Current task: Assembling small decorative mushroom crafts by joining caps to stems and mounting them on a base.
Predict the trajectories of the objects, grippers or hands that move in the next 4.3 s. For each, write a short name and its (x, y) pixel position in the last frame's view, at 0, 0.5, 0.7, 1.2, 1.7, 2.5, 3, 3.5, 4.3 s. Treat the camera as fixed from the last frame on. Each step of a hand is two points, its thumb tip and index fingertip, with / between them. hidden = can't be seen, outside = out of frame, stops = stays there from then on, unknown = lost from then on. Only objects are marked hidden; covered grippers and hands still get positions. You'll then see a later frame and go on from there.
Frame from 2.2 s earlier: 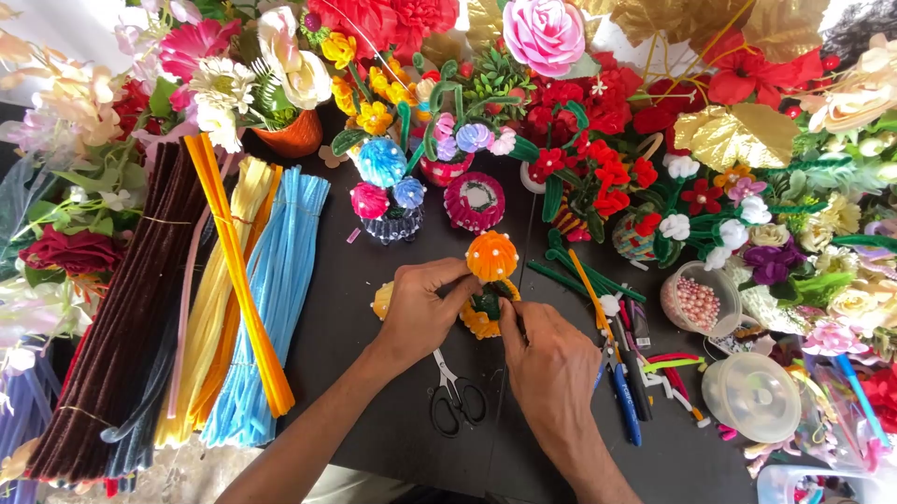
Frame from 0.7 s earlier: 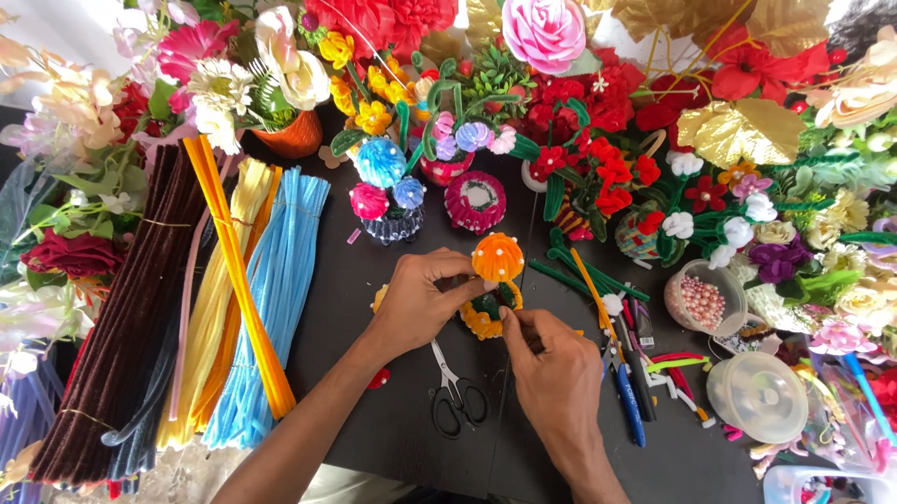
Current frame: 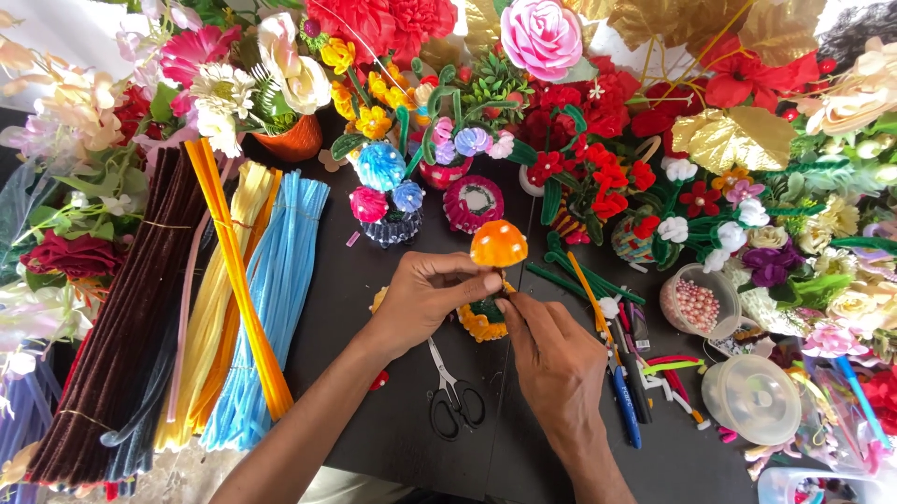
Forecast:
orange pipe-cleaner mushroom with brown stem: (499, 251) (502, 260) (507, 269) (503, 268) (508, 267) (510, 256) (510, 227) (493, 251) (502, 270)
left hand: (494, 285)/(503, 272) (501, 286)/(511, 269) (502, 291)/(509, 279) (501, 290)/(507, 283) (503, 287)/(505, 281) (512, 279)/(503, 280) (520, 297)/(507, 320) (507, 277)/(509, 267) (498, 291)/(505, 277)
right hand: (502, 306)/(511, 298) (504, 305)/(510, 304) (507, 306)/(508, 354) (502, 305)/(497, 330) (501, 301)/(491, 325) (506, 302)/(495, 323) (544, 286)/(524, 301) (503, 306)/(496, 301) (502, 303)/(493, 332)

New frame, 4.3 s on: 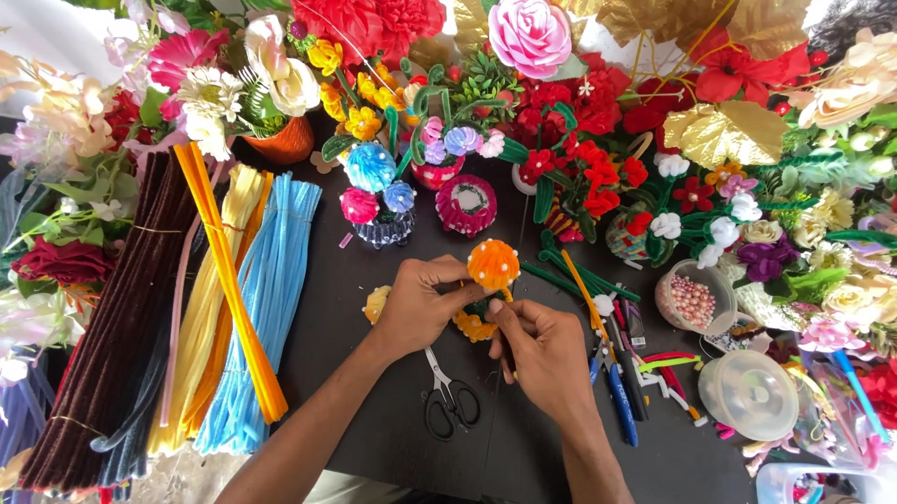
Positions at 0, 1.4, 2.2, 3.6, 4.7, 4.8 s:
left hand: (490, 290)/(497, 276) (483, 282)/(488, 268) (482, 284)/(486, 270) (482, 285)/(481, 270) stops
right hand: (494, 301)/(486, 331) (499, 315)/(498, 325) (494, 320)/(493, 310) (491, 314)/(496, 302) stops

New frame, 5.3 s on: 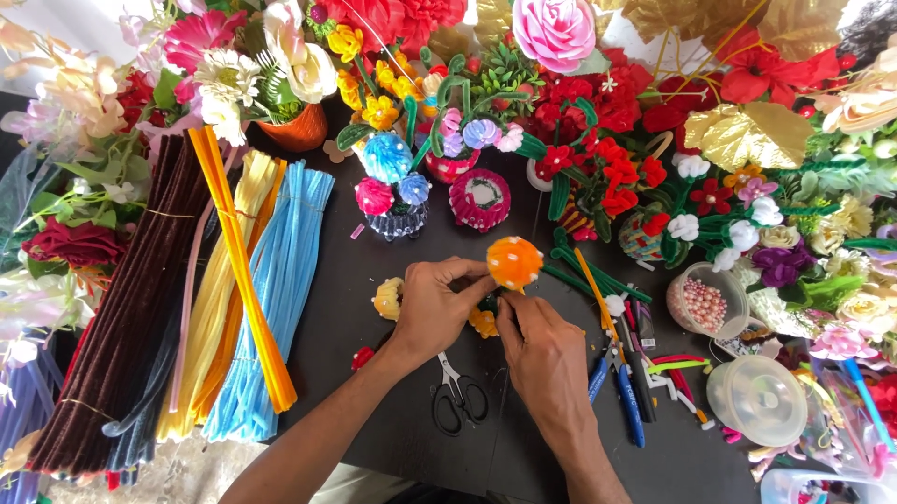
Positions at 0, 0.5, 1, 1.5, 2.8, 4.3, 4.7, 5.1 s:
orange pipe-cleaner mushroom with brown stem: (513, 266) (498, 250) (495, 245) (501, 246) (509, 231) (500, 255) (510, 265) (500, 251)
right hand: (503, 307)/(506, 299) (510, 311)/(504, 301) (505, 311)/(498, 306) (508, 305)/(503, 297) (530, 297)/(515, 292) (507, 307)/(505, 297) stops

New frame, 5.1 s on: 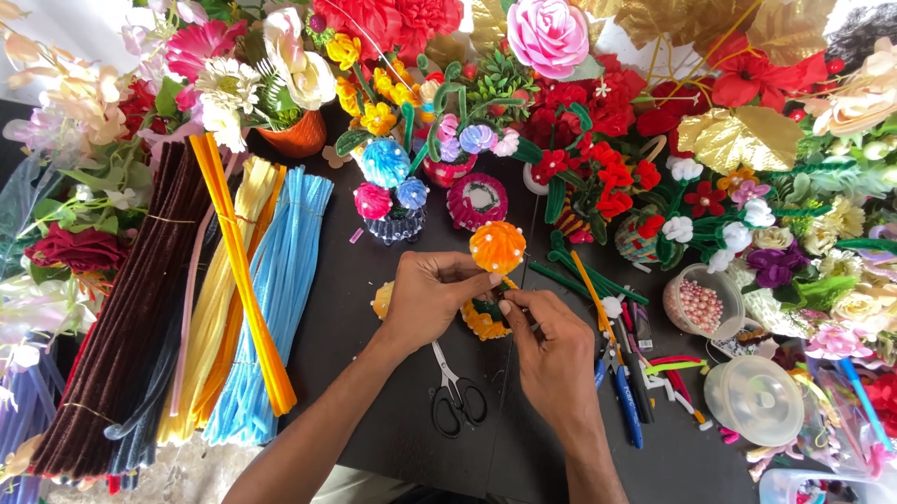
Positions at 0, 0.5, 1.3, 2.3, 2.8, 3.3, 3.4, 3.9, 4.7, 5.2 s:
orange pipe-cleaner mushroom with brown stem: (498, 253) (499, 258) (508, 265) (500, 249) (480, 231) (464, 233) (452, 235) (513, 250) (495, 263) (489, 283)
blue-handled wire cutters: (617, 384) (617, 384) (617, 384) (617, 384) (617, 384) (617, 384) (617, 384) (617, 384) (632, 415) (581, 391)
left hand: (501, 277)/(500, 268) (498, 276)/(500, 265) (496, 276)/(504, 270) (503, 274)/(504, 274) (499, 270)/(501, 263) (497, 270)/(501, 272) (496, 268)/(499, 271) (532, 292)/(530, 291) (537, 308)/(538, 312) (537, 316)/(537, 317)
right hand: (506, 307)/(501, 296) (508, 307)/(505, 294) (509, 305)/(507, 291) (509, 303)/(506, 291) (506, 306)/(503, 299) (517, 311)/(515, 295) (537, 325)/(538, 304) (572, 410)/(633, 395) (621, 416)/(603, 397) (574, 385)/(532, 384)

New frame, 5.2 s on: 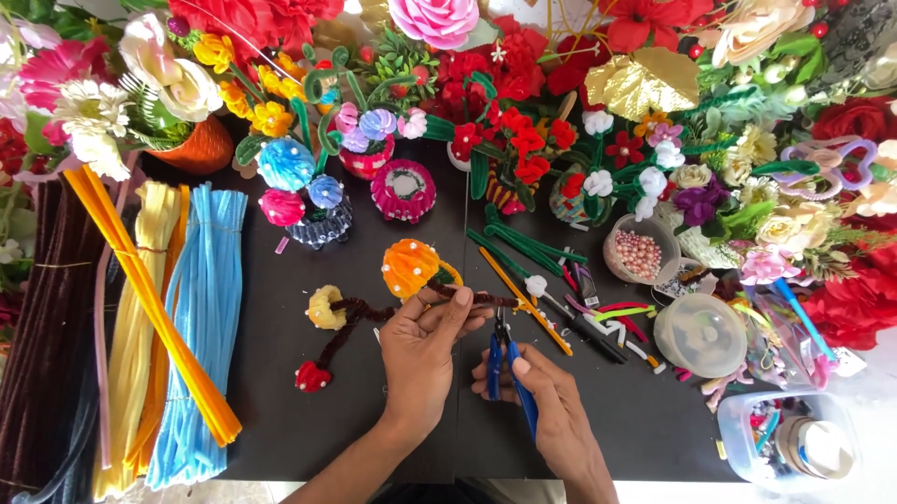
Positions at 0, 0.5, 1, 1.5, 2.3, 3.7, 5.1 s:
orange pipe-cleaner mushroom with brown stem: (413, 272) (418, 275) (426, 276) (435, 281) (428, 230) (426, 248) (447, 256)
left hand: (466, 296)/(469, 297) (468, 298)/(471, 297) (472, 302)/(472, 302) (478, 307)/(479, 304) (439, 281)/(443, 272) (426, 268)/(430, 254) (422, 261)/(427, 245)
right hand: (516, 357)/(479, 363) (517, 349)/(478, 357) (506, 357)/(488, 375) (510, 362)/(498, 395) (501, 381)/(525, 362) (438, 281)/(425, 212) (438, 281)/(443, 265)

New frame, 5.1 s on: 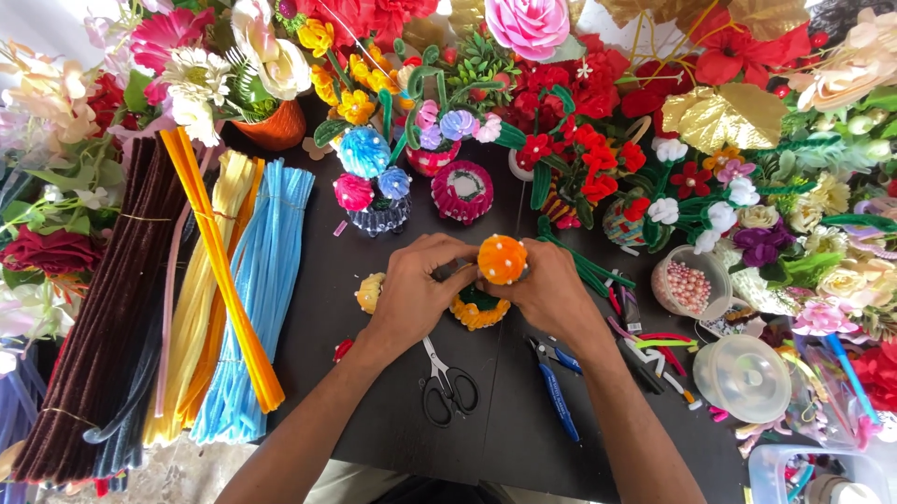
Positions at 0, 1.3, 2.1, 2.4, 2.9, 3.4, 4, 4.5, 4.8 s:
orange pipe-cleaner mushroom with brown stem: (502, 262) (487, 265) (479, 251) (478, 248) (485, 231) (494, 234) (479, 260) (482, 270) (478, 263)
left hand: (480, 263)/(488, 248) (473, 266)/(484, 262) (463, 264)/(470, 254) (465, 262)/(472, 252) (471, 265)/(475, 247) (475, 270)/(483, 252) (469, 272)/(473, 275) (466, 281)/(471, 284) (465, 274)/(470, 273)

